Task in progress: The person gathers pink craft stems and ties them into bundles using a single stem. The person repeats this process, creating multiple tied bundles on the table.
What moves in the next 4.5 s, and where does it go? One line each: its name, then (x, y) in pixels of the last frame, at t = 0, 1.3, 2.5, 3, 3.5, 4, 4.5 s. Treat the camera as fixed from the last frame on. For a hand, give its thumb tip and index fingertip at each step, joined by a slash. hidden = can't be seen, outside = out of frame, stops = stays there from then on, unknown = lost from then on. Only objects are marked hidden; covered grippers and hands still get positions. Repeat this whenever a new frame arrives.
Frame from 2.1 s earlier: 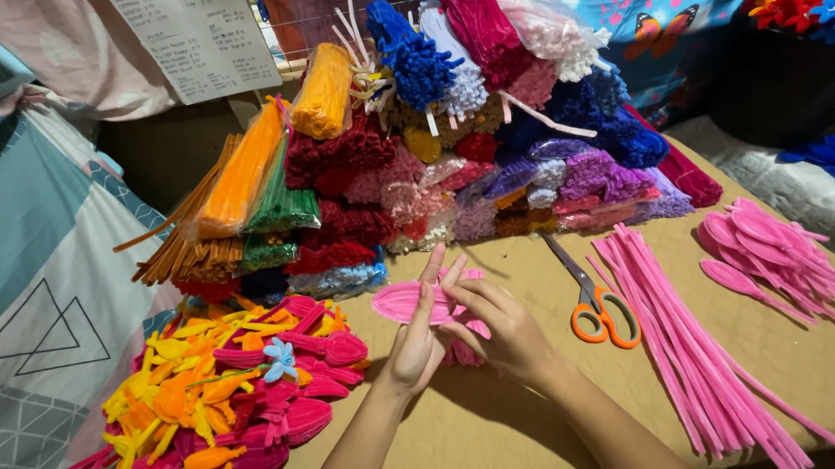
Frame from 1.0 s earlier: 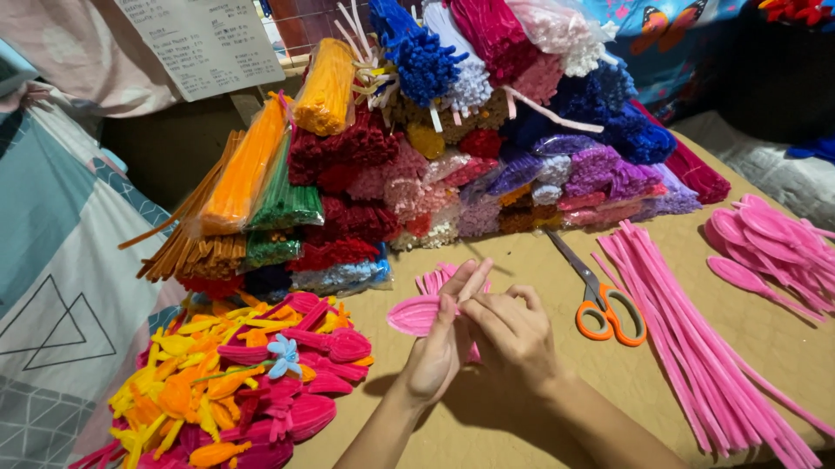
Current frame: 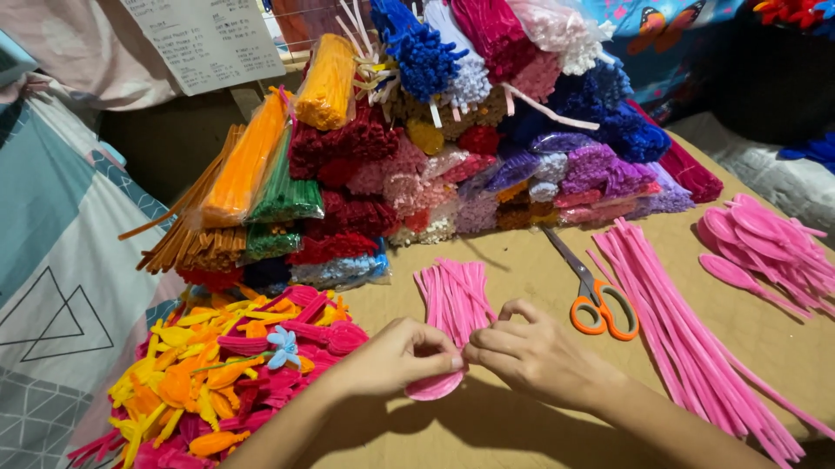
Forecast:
pink pipe-cleaner petal bundle: (436, 380) (469, 368) (458, 360) (457, 334) (456, 306) (454, 311) (757, 242)
left hand: (464, 363)/(460, 378) (477, 397)/(463, 374) (451, 366)/(444, 367) (443, 368)/(436, 369) (434, 299)/(441, 284) (442, 298)/(448, 294) (399, 278)/(411, 268)
right hand: (478, 353)/(469, 354) (466, 343)/(467, 345) (456, 355)/(463, 357) (454, 366)/(465, 362) (468, 341)/(469, 357) (473, 330)/(470, 339) (720, 247)/(762, 256)

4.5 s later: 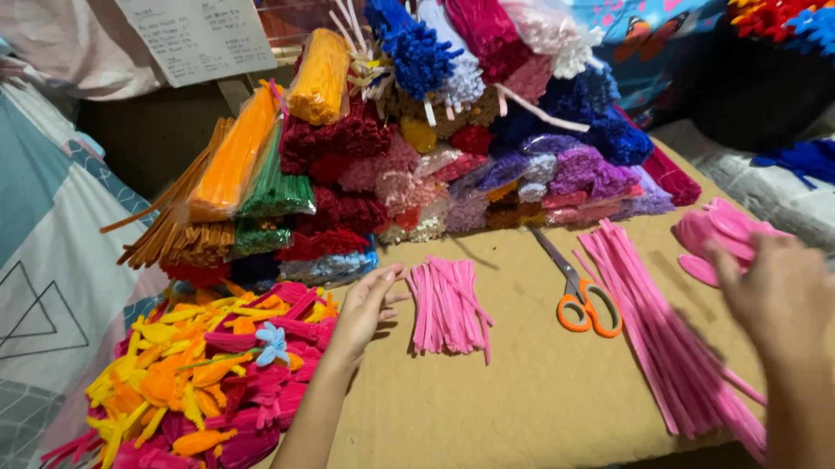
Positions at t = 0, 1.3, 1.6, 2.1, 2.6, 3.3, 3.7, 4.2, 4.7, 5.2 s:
folded pink pipe-cleaner bundle: hidden (434, 265) (433, 266) (433, 253) (451, 263) (429, 253) (428, 253) (427, 260) (411, 261) (404, 258)
left hand: (390, 274)/(402, 265) (423, 246)/(426, 242) (416, 245)/(414, 237) (388, 238)/(391, 233) (454, 270)/(452, 268) (403, 255)/(406, 255) (408, 255)/(409, 257) (403, 257)/(408, 261) (414, 249)/(414, 236) (416, 253)/(423, 247)
right hand: (699, 247)/(737, 256) (441, 280)/(439, 280) (443, 282)/(441, 281) (477, 253)/(470, 244) (468, 281)/(471, 228) (447, 279)/(452, 259) (450, 273)/(454, 261) (450, 272)/(453, 272) (465, 269)/(462, 276) (472, 287)/(476, 290)

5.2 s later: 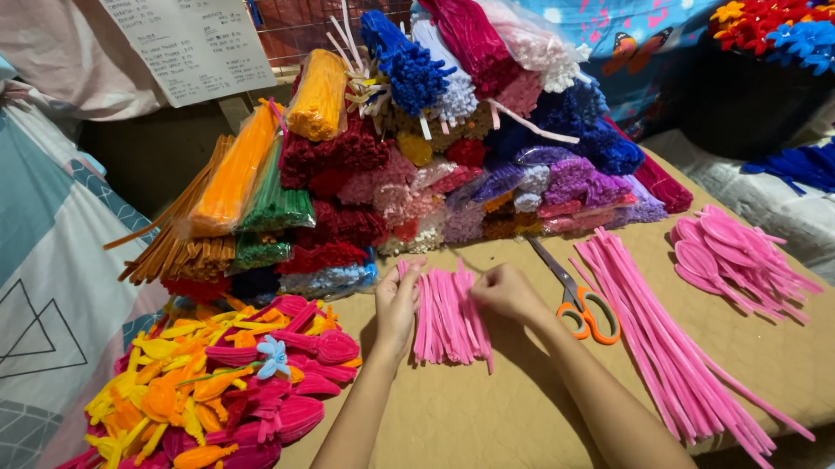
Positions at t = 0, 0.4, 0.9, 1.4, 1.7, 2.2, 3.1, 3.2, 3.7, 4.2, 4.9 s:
folded pink pipe-cleaner bundle: (404, 271) (401, 283) (389, 282) (355, 274) (386, 276) (432, 290) (382, 289) (389, 281) (407, 276) (412, 283) (391, 282)
short pink pipe cleaner: hidden (471, 316) (471, 305) (428, 267) (457, 291) (455, 275) (432, 274) (432, 276) hidden hidden hidden
left hand: (416, 266)/(422, 259) (432, 269)/(437, 263) (427, 267)/(429, 260) (380, 250)/(384, 244) (416, 262)/(418, 260) (462, 281)/(459, 276) (409, 264)/(408, 263) (417, 265)/(417, 259) (416, 263)/(432, 251) (439, 272)/(439, 266) (422, 263)/(414, 260)
right hand: (472, 298)/(476, 301) (459, 302)/(452, 296) (461, 296)/(454, 299) (472, 287)/(470, 285) (485, 260)/(481, 239) (462, 289)/(468, 254) (452, 287)/(451, 286) (450, 292)/(450, 290) (461, 308)/(469, 311) (470, 291)/(464, 284) (451, 293)/(449, 298)

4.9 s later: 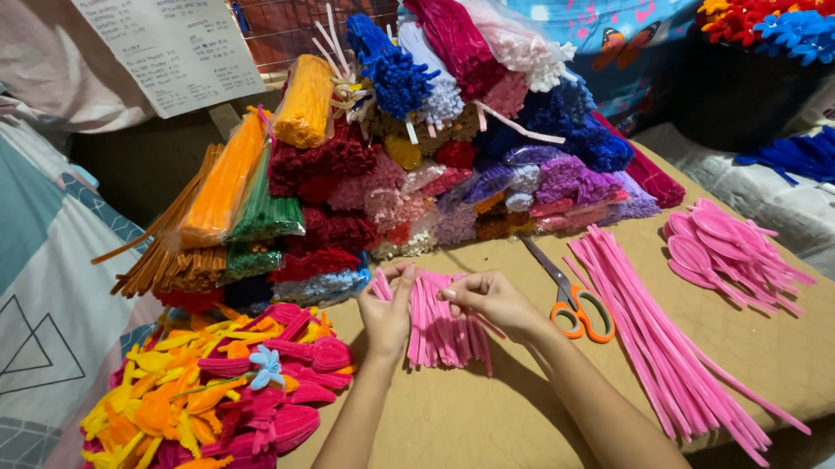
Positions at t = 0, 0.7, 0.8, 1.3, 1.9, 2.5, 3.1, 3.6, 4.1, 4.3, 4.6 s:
folded pink pipe-cleaner bundle: (382, 285) (368, 273) (382, 279) (421, 288) (378, 287) (386, 288) (425, 286) (435, 279) (407, 289) (413, 292) (416, 292)
short pink pipe cleaner: (457, 301) (437, 283) (447, 295) (438, 275) (422, 270) (426, 267) hidden hidden hidden hidden hidden
left hand: (412, 266)/(405, 263) (392, 259)/(396, 258) (415, 267)/(413, 263) (454, 283)/(450, 276) (396, 269)/(394, 267) (420, 269)/(410, 264) (442, 284)/(434, 278) (448, 285)/(442, 282) (401, 265)/(401, 232) (409, 270)/(411, 235) (411, 270)/(413, 234)
right hand: (443, 295)/(441, 300) (477, 260)/(469, 249) (477, 260)/(471, 246) (455, 281)/(472, 263) (437, 291)/(442, 279) (442, 289)/(439, 294) (441, 300)/(438, 296) (454, 281)/(449, 281) (429, 303)/(429, 306) stops

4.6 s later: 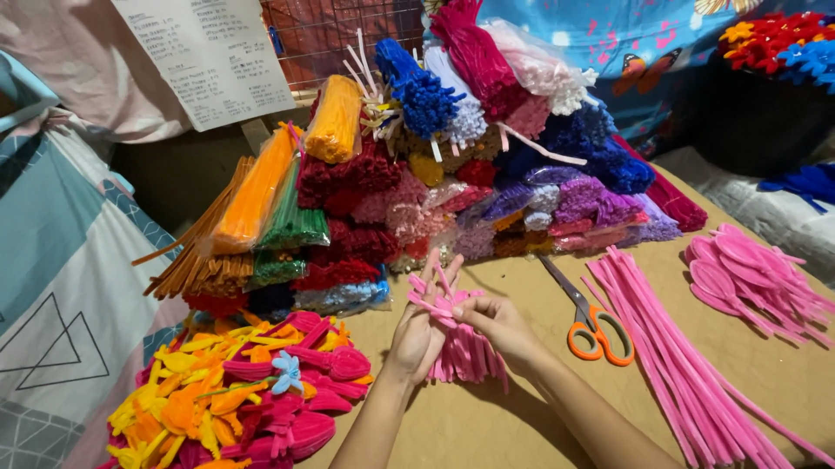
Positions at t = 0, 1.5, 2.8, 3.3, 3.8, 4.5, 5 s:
folded pink pipe-cleaner bundle: (436, 305) (448, 288) (415, 280) (400, 272) (448, 282) (450, 286) (394, 277)
left hand: (432, 283)/(434, 248) (462, 295)/(453, 292) (435, 279)/(435, 292) (419, 275)/(421, 278) (461, 296)/(457, 303) (462, 293)/(461, 299) (422, 285)/(422, 285)
right hand: (451, 312)/(449, 314) (458, 295)/(458, 294) (430, 338)/(427, 339) (449, 330)/(445, 327) (466, 296)/(462, 301) (459, 297)/(457, 295) (469, 295)/(467, 297)

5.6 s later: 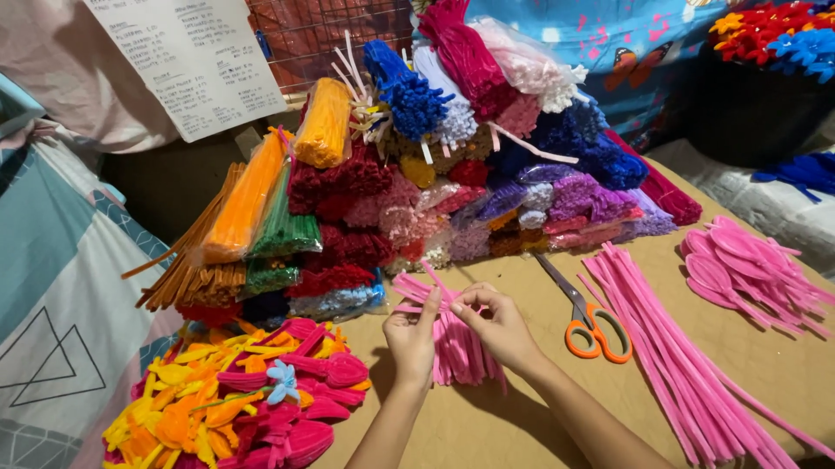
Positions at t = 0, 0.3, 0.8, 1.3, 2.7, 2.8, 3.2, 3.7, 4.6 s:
folded pink pipe-cleaner bundle: (420, 293) (419, 298) (447, 308) (463, 357) (381, 299) (378, 300) (305, 310) (401, 306) (395, 314)
long pink pipe cleaner: hidden hidden hidden hidden (425, 306) (425, 305) (387, 288) (456, 302) (437, 320)
left hand: (440, 292)/(439, 296) (433, 295)/(438, 298) (409, 289)/(410, 261) (487, 380)/(495, 399) (393, 283)/(402, 266) (388, 282)/(402, 268) (307, 289)/(312, 271) (414, 291)/(425, 283) (406, 296)/(419, 298)
right hand: (452, 307)/(450, 310) (450, 306)/(449, 312) (478, 303)/(477, 314) (472, 357)/(480, 348) (428, 313)/(426, 299) (437, 314)/(435, 305) (483, 291)/(485, 285) (477, 279)/(477, 270) (440, 318)/(432, 299)

